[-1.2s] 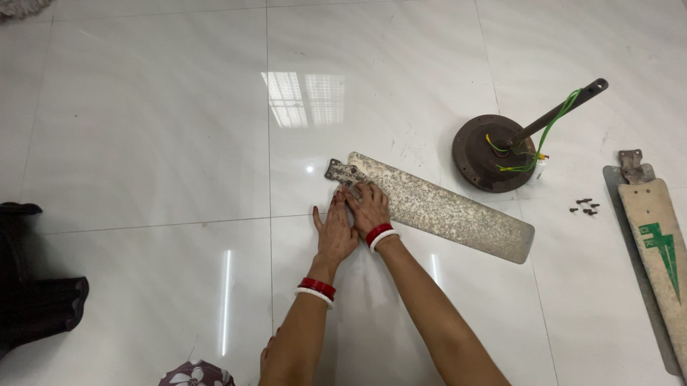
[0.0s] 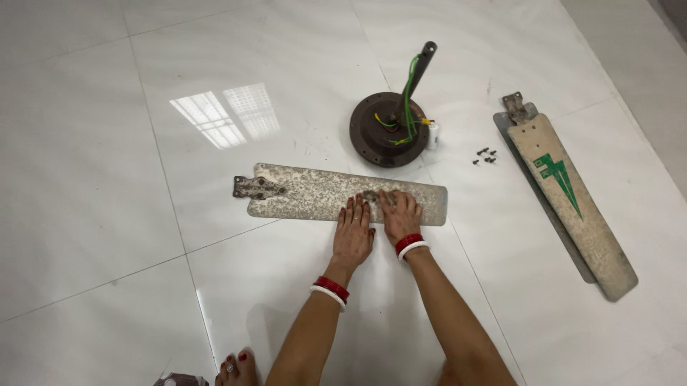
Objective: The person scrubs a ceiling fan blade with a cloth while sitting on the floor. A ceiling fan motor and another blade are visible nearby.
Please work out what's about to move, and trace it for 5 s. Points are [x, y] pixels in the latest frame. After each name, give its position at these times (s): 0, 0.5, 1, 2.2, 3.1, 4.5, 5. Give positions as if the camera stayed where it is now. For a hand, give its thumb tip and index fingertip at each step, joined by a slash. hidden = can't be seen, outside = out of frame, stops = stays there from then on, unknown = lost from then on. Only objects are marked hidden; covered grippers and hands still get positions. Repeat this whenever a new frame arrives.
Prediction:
small gray-brown scrubbing cloth: [381, 198] [433, 192] [430, 192] [374, 191] [325, 188] [278, 195] [262, 196]
left hand: [374, 230]/[365, 202] [387, 233]/[379, 202] [388, 233]/[381, 203] [374, 242]/[364, 211] [306, 227]/[293, 206] [273, 223]/[252, 206] [273, 224]/[256, 205]
right hand: [390, 208]/[384, 188] [428, 209]/[432, 190] [426, 210]/[432, 189] [378, 204]/[375, 184] [333, 201]/[323, 178] [287, 196]/[275, 191] [282, 215]/[262, 202]

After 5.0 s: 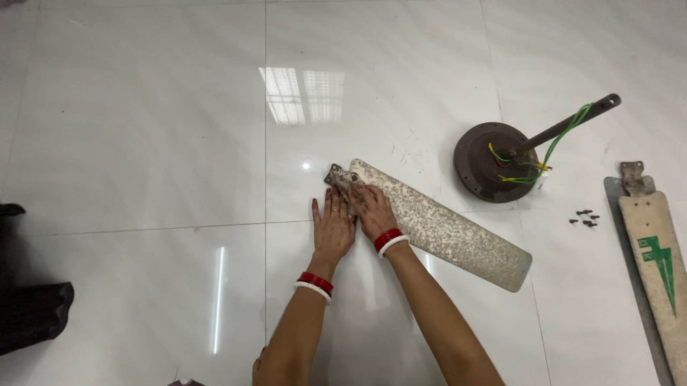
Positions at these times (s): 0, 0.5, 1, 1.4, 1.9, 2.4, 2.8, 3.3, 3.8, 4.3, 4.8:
mottled ceiling fan blade: [430, 225] [429, 230] [429, 224] [434, 222] [431, 222] [428, 221] [434, 221] [429, 219] [426, 225] [459, 225] [461, 243]
small gray-brown scrubbing cloth: [350, 188] [406, 212] [488, 232] [524, 240] [523, 241] [510, 244] [479, 228] [491, 234] [464, 223] [510, 233] [502, 269]
left hand: [353, 218]/[342, 194] [361, 219]/[345, 195] [447, 250]/[434, 215] [472, 261]/[461, 224] [472, 262]/[461, 225] [468, 260]/[458, 224] [457, 260]/[463, 220] [442, 249]/[458, 198] [446, 243]/[454, 196] [482, 219]/[483, 220] [456, 268]/[473, 256]
right hand: [363, 211]/[348, 193] [413, 236]/[406, 216] [469, 256]/[480, 233] [501, 263]/[518, 244] [496, 260]/[512, 238] [490, 266]/[501, 242] [475, 253]/[481, 229] [478, 259]/[487, 236] [448, 256]/[474, 216] [515, 244]/[514, 228] [512, 283]/[504, 267]

